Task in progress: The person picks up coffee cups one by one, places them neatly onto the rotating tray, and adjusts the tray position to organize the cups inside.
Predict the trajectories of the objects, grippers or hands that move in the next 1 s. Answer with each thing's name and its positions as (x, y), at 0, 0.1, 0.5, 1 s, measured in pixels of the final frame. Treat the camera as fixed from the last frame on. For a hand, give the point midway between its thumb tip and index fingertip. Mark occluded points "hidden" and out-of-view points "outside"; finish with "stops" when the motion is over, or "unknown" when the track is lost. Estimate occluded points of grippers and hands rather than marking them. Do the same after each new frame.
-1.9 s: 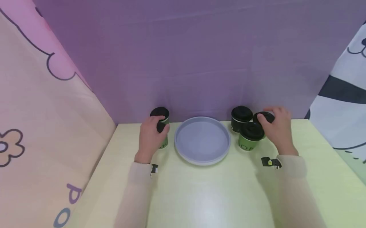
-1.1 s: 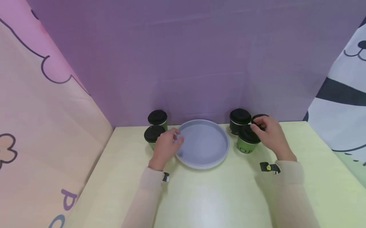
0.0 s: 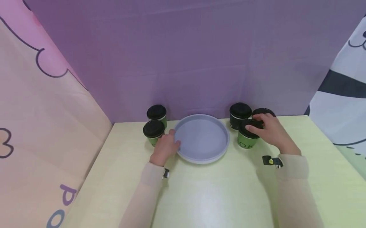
right hand: (250, 122) (249, 123) (246, 128) (245, 129)

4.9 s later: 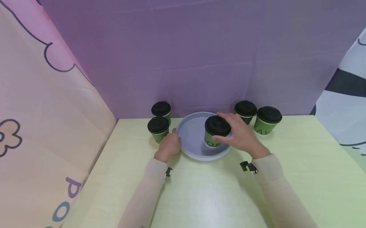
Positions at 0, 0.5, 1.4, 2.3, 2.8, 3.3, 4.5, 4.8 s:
green coffee cup with black lid: (216, 131) (211, 135) (206, 138) (205, 138) (204, 138) (200, 138) stops
right hand: (216, 126) (211, 130) (205, 134) (203, 134) (203, 134) (212, 125) (254, 112) (260, 112)

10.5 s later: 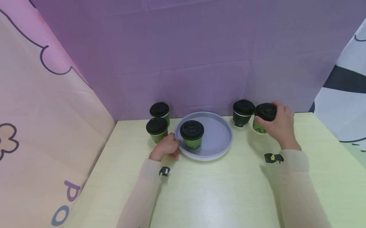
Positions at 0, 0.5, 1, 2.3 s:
green coffee cup with black lid: (264, 118) (261, 116) (256, 116) (242, 117)
right hand: (265, 109) (262, 107) (258, 108) (243, 112)

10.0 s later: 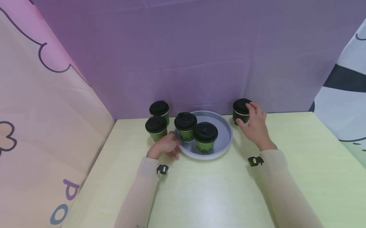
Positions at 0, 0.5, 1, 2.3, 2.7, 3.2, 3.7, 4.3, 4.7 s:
green coffee cup with black lid: (185, 127) (185, 126) (185, 125) (185, 123) (185, 123) (185, 122) (185, 122) (186, 119) (186, 119)
green coffee cup with black lid: (205, 137) (203, 137) (202, 137) (200, 137) (199, 136) (199, 136) (199, 136) (196, 135) (194, 135)
right hand: (243, 111) (244, 113) (244, 114) (244, 118) (245, 118) (246, 119) (245, 118) (246, 113) (246, 111)

